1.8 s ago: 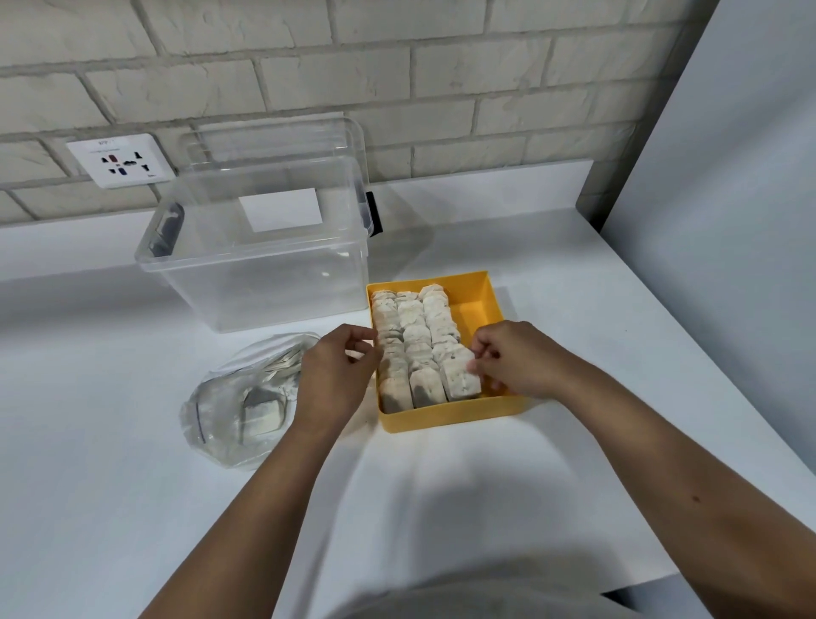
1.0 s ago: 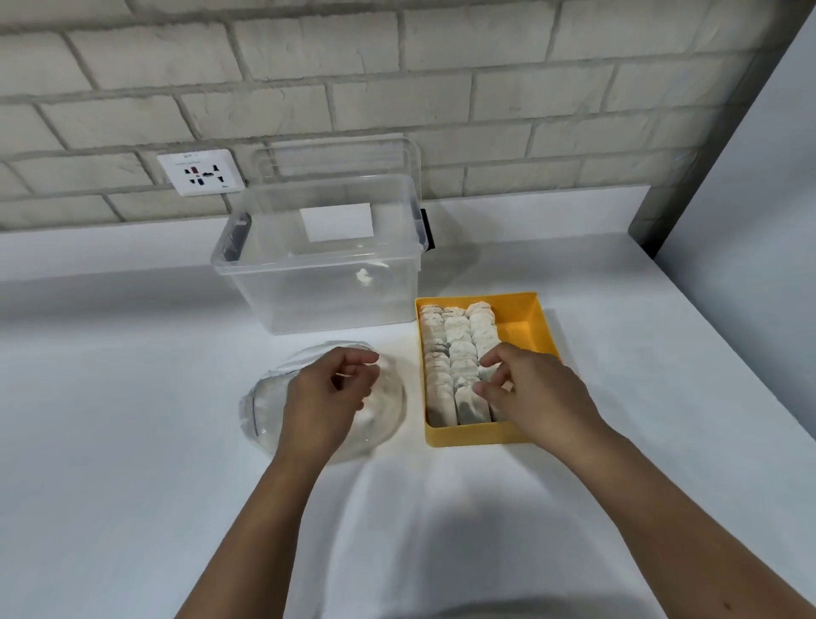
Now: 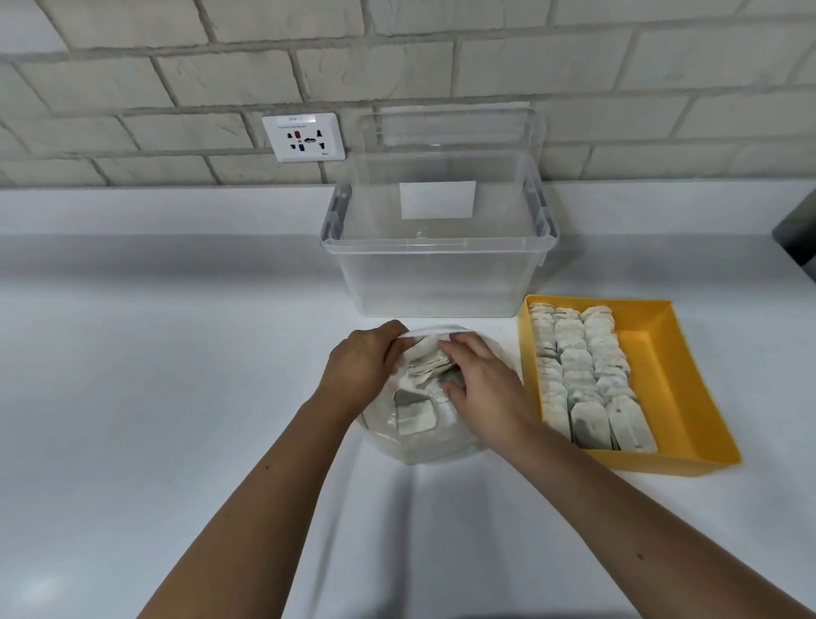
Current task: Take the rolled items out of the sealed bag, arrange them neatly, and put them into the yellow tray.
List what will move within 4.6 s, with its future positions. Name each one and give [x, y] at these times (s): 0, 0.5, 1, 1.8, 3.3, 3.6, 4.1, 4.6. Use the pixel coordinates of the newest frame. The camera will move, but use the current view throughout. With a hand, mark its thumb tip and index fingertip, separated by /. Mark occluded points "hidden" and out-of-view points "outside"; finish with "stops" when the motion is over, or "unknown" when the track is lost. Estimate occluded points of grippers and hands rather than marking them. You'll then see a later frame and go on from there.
white tea bag: hidden hidden hidden hidden hidden hidden [430, 425] [445, 408]
white tea bag: hidden hidden hidden hidden [373, 367] [403, 382] [383, 380] [393, 365]
left hand: [409, 335]/[403, 344] [411, 361]/[427, 334] [389, 369]/[410, 315] [395, 394]/[410, 375] [373, 353]/[383, 361] [394, 362]/[414, 380] [394, 377]/[391, 376] [401, 360]/[403, 363]
right hand: [447, 380]/[438, 340] [444, 378]/[432, 343] [439, 417]/[420, 401] [425, 422]/[421, 393] [435, 375]/[435, 376] [432, 359]/[426, 364] [440, 422]/[426, 408] [455, 404]/[458, 402]

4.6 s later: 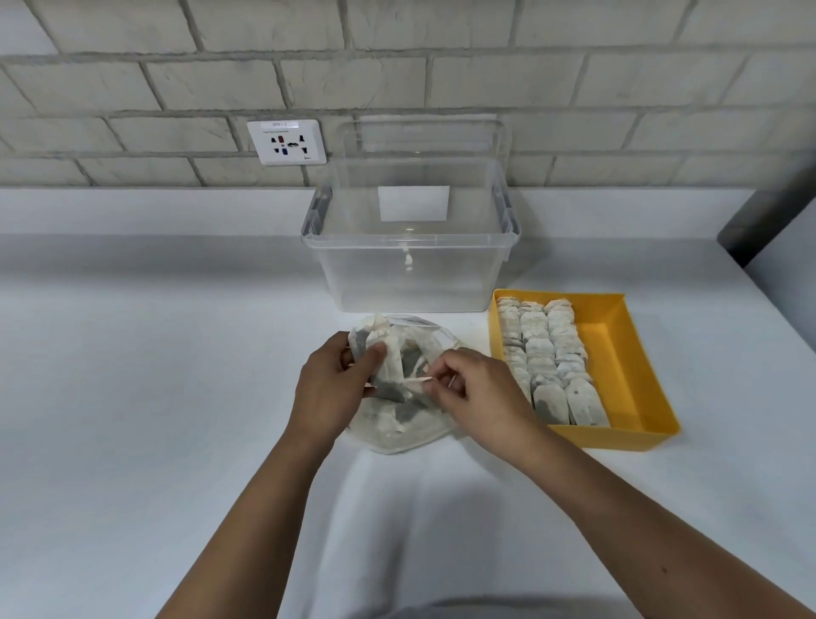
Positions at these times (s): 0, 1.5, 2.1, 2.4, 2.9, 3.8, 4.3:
white tea bag: [416, 387] [587, 323] [610, 311] [610, 311] [610, 311] hidden hidden
white tea bag: hidden [561, 363] [566, 362] [569, 366] [578, 379] [591, 328] [585, 329]
white tea bag: hidden hidden hidden hidden [550, 369] [564, 361] [567, 360]
white tea bag: [369, 350] [542, 342] [541, 343] [540, 345] [538, 345] [542, 344] [545, 343]
left hand: [376, 345]/[378, 349] [568, 344]/[555, 341] [567, 354]/[560, 335] [555, 342]/[561, 340] [554, 341]/[564, 344] [563, 336]/[557, 349] [578, 332]/[549, 353]
right hand: [425, 385]/[429, 383] [590, 305]/[597, 307] [582, 345]/[582, 333] [578, 348]/[584, 333] [578, 358]/[581, 349] [601, 315]/[600, 319] [590, 307]/[593, 308]

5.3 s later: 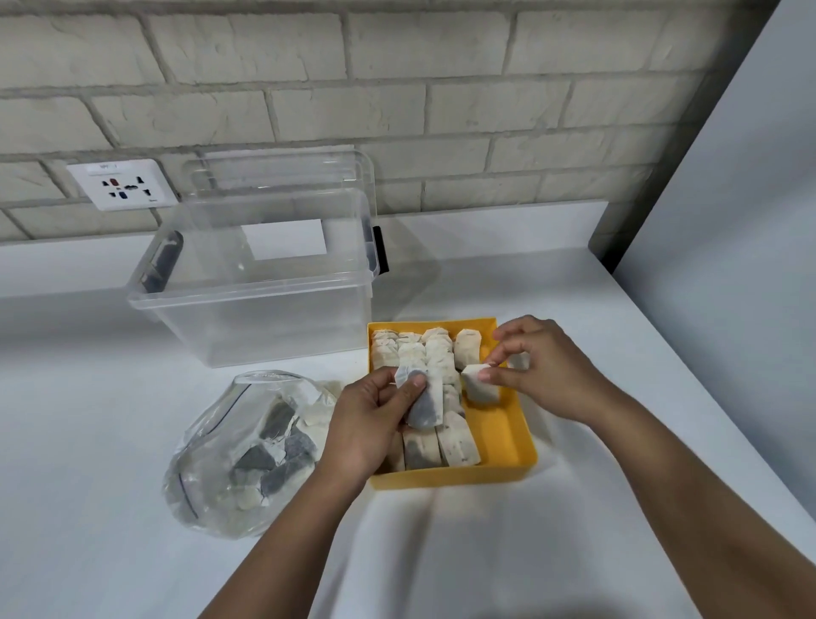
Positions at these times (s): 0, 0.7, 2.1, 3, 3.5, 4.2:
clear plastic zip bag: [249, 452] [249, 452] [249, 452] [249, 452] [249, 452] [232, 483]
white tea bag: [481, 385] [468, 358] hidden hidden hidden hidden
white tea bag: [422, 397] [424, 391] [474, 362] [477, 372] [467, 377] [448, 386]
left hand: [421, 375]/[428, 380] [417, 374]/[426, 373] [432, 370]/[435, 369] [406, 371]/[410, 368] [283, 394]/[289, 391] [276, 499]/[253, 440]
right hand: [478, 374]/[487, 370] [463, 329]/[474, 325] [481, 334]/[485, 324] [474, 356]/[481, 355] [415, 389]/[417, 369] [298, 504]/[287, 487]

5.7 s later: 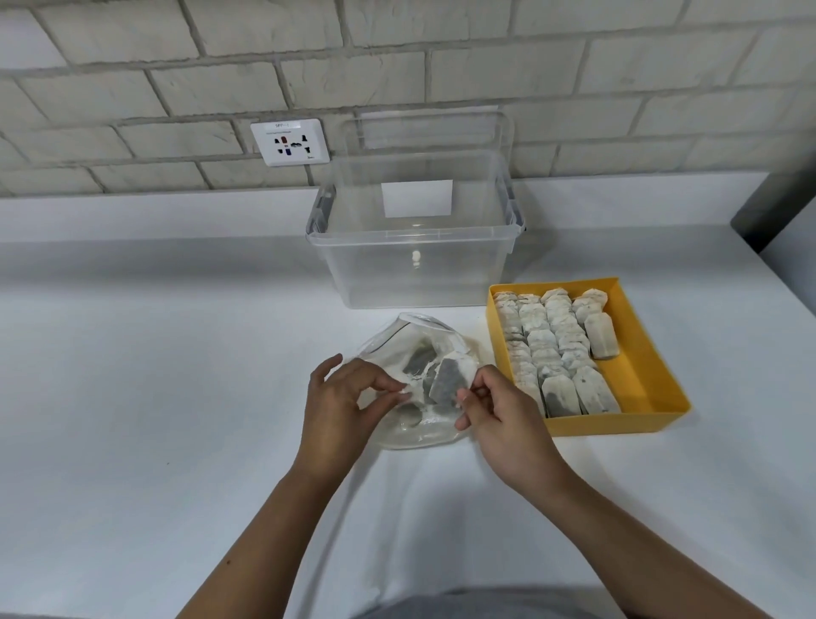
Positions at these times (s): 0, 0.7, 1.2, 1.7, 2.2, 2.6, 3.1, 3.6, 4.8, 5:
white tea bag: hidden hidden hidden hidden hidden [411, 396] [419, 388] [386, 379] hidden hidden
white tea bag: [446, 384] [434, 379] [426, 393] [408, 360] [381, 362] [367, 370] [399, 396] [373, 371] hidden hidden
left hand: [408, 390]/[400, 392] [403, 399]/[411, 391] [403, 371]/[422, 373] [412, 345]/[410, 348] [372, 351]/[370, 353] [355, 352]/[360, 365] [405, 366]/[415, 370] [379, 362]/[379, 366] [392, 356]/[414, 370] [386, 361]/[391, 364]
right hand: [462, 389]/[475, 406] [444, 382]/[440, 383] [438, 397]/[449, 406] [419, 367]/[429, 372] [392, 427]/[407, 398] [420, 387]/[421, 388] [412, 367]/[416, 345] [436, 393]/[427, 393] [425, 363]/[426, 367] [436, 363]/[429, 366]

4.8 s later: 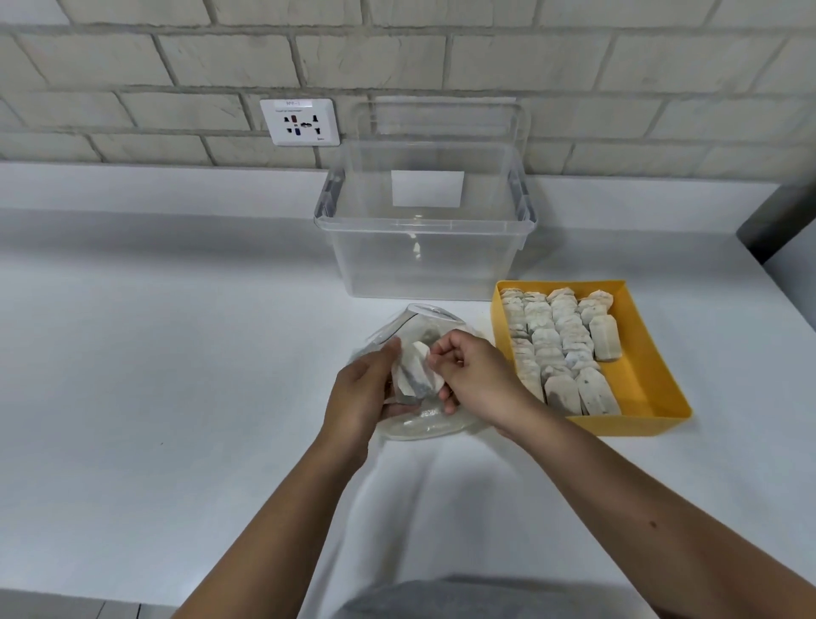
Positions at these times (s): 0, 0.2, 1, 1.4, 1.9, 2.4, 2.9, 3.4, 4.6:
white tea bag: hidden hidden [456, 386] [530, 391] [632, 383] [605, 348] hidden hidden hidden
white tea bag: [418, 370] [407, 366] [421, 378] [501, 399] [587, 364] [583, 359] [626, 359] [663, 349] [640, 350]
white tea bag: hidden hidden hidden hidden hidden hidden hidden [609, 361] [599, 342]
left hand: [397, 347]/[418, 363] [391, 352]/[395, 355] [417, 362]/[423, 370] [505, 370]/[510, 382] [574, 338]/[567, 337] [573, 336]/[567, 338] [604, 339]/[605, 341] [599, 342]/[601, 341] [573, 325]/[582, 324]
right hand: [430, 356]/[430, 360] [440, 356]/[433, 359] [461, 366]/[456, 367] [540, 380]/[540, 372] [633, 365]/[634, 363] [608, 329]/[611, 326] [620, 345]/[626, 327] [655, 326]/[659, 324] [623, 313]/[620, 306]

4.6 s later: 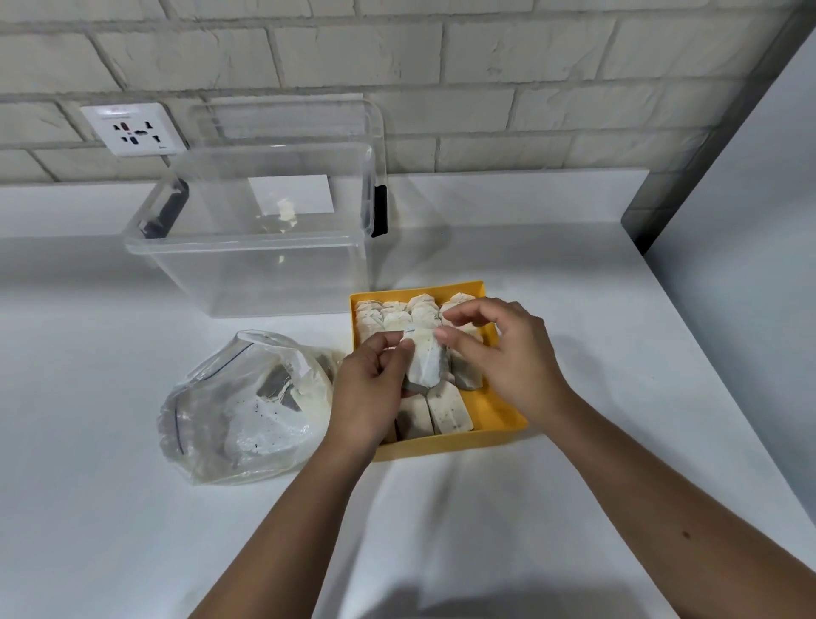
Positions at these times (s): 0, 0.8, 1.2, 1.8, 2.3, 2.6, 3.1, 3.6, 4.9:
clear plastic zip bag: [245, 407] [245, 407] [245, 407] [245, 407] [245, 407] [245, 407] [245, 407] [245, 407] [263, 421]
white tea bag: [426, 357] [488, 391] [470, 365] [477, 375] hidden hidden hidden hidden hidden
white tea bag: hidden [414, 359] [414, 360] [443, 370] [477, 382] [471, 371] hidden hidden hidden
white tea bag: hidden hidden hidden [428, 341] [424, 359] [425, 358] [469, 372] [474, 380] [460, 384]
left hand: [405, 339]/[415, 338] [402, 332]/[410, 338] [400, 336]/[408, 336] [432, 344]/[426, 346] [414, 343]/[415, 343] [416, 343]/[416, 344] [375, 348]/[367, 326] [367, 364]/[360, 343] [228, 416]/[232, 366]
right hand: [439, 326]/[447, 317] [472, 375]/[481, 368] [462, 343]/[473, 343] [444, 348]/[449, 339] [469, 363]/[479, 359] [463, 349]/[473, 330] [467, 363]/[475, 352] [469, 364]/[478, 351] [262, 426]/[298, 379]

